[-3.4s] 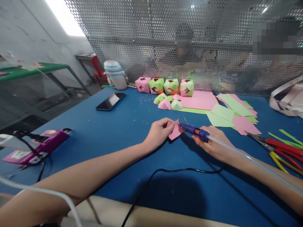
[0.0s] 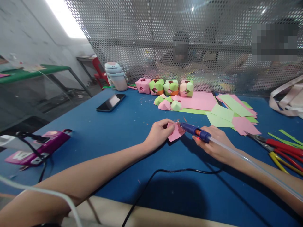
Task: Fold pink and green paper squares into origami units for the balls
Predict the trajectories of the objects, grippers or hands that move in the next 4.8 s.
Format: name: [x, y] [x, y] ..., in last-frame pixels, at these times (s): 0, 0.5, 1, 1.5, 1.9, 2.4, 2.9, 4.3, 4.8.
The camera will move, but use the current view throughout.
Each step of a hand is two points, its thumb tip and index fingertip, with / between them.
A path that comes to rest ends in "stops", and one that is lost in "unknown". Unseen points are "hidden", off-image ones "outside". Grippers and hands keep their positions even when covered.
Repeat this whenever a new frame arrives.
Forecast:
folded pink origami unit: [176, 132] [176, 131] [176, 132] [176, 132] [176, 131] [174, 129] [180, 138] [186, 148] [187, 150]
blue hot glue gun: [196, 131] [197, 130] [197, 130] [197, 129] [198, 129] [198, 122] stops
left hand: [175, 125]/[176, 128] [174, 125]/[176, 127] [174, 126]/[176, 127] [175, 125]/[177, 127] [174, 125]/[175, 126] [174, 124]/[174, 124] [180, 131]/[180, 133] [186, 138]/[187, 140] [189, 141]/[189, 143]
right hand: [195, 137]/[199, 139] [195, 136]/[200, 138] [196, 137]/[200, 138] [196, 136]/[200, 137] [196, 134]/[198, 135] [198, 126]/[198, 127] [194, 140]/[197, 141] [191, 142]/[193, 140] [191, 142]/[194, 142]

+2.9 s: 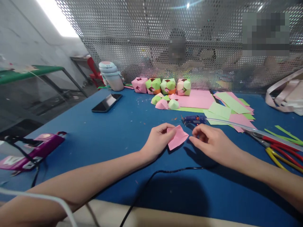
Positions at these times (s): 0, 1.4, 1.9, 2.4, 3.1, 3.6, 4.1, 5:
folded pink origami unit: [178, 137] [184, 147] [185, 149] [184, 147] [186, 148] [188, 151] [186, 149] [184, 143]
left hand: [177, 130]/[178, 132] [183, 137]/[185, 139] [186, 140]/[187, 142] [183, 140]/[183, 140] [185, 139]/[187, 141] [187, 142]/[185, 145] [183, 142]/[181, 144] [183, 136]/[179, 139]
right hand: [191, 139]/[195, 139] [188, 140]/[190, 138] [188, 141]/[191, 140] [191, 137]/[188, 136] [191, 138]/[189, 141] [189, 141]/[188, 144] [191, 139]/[186, 143] [190, 139]/[188, 140]

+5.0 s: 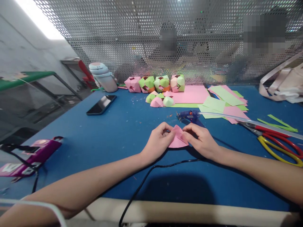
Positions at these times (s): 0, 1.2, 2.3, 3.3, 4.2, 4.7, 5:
folded pink origami unit: [178, 138] hidden [173, 97] [176, 101] stops
blue hot glue gun: [189, 117] [189, 117] [189, 117] [190, 117] [143, 108] [133, 104] [133, 102]
right hand: [183, 134]/[182, 134] [183, 134]/[184, 138] [180, 146]/[178, 149] [195, 125]/[198, 128] [139, 115]/[146, 115] [124, 111]/[135, 112] [122, 111]/[134, 111]

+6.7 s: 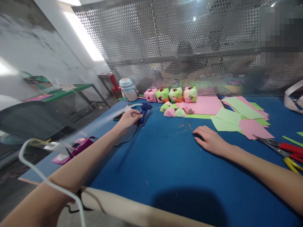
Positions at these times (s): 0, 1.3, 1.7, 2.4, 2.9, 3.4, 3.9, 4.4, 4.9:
pink paper square: [254, 130] [254, 130] [254, 130] [248, 124] [227, 132] [210, 138] [215, 151] stops
pale green paper square: [225, 125] [225, 125] [225, 125] [224, 123] [213, 123] [208, 126] stops
left hand: [144, 115]/[140, 114] [153, 135]/[154, 134] [186, 137]/[185, 140] [200, 131]/[197, 134] [201, 133]/[199, 133] [203, 148]/[206, 139] [200, 153]/[207, 155] stops
right hand: [196, 138]/[193, 136] [205, 130]/[203, 128] [226, 125]/[227, 123] [246, 132]/[251, 137] [229, 140]/[228, 143] [213, 152]/[209, 149] [208, 140]/[207, 123] [217, 128]/[219, 128] [224, 115]/[228, 117]

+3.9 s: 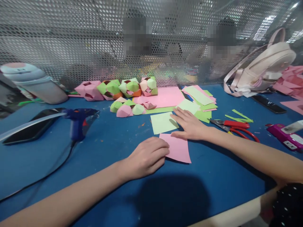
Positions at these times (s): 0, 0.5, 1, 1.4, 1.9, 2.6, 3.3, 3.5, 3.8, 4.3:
pink paper square: [176, 148] [175, 148] [175, 148] [175, 148] [173, 151] [171, 154] stops
pale green paper square: [163, 123] [163, 123] [163, 123] [163, 123] [163, 123] [177, 119] [191, 114] [198, 118] stops
bright green paper square: [204, 116] [204, 116] [204, 116] [193, 113] [185, 114] [153, 127] [153, 126] [154, 125] [161, 129] [152, 121]
left hand: [163, 155]/[170, 154] [163, 155]/[170, 155] [163, 155]/[170, 155] [166, 158]/[169, 157] [168, 165]/[169, 159] [148, 126]/[145, 116] [149, 128]/[148, 118] [151, 128]/[150, 117] [155, 129]/[155, 120] [145, 122]/[143, 117]
right hand: [172, 136]/[169, 117] [179, 120]/[182, 119] [185, 105]/[188, 106] [196, 116]/[198, 117] [194, 117]/[194, 119] [178, 129]/[182, 124] [180, 128]/[179, 119] [181, 120]/[177, 118] [174, 125]/[175, 126] [175, 129]/[172, 127]

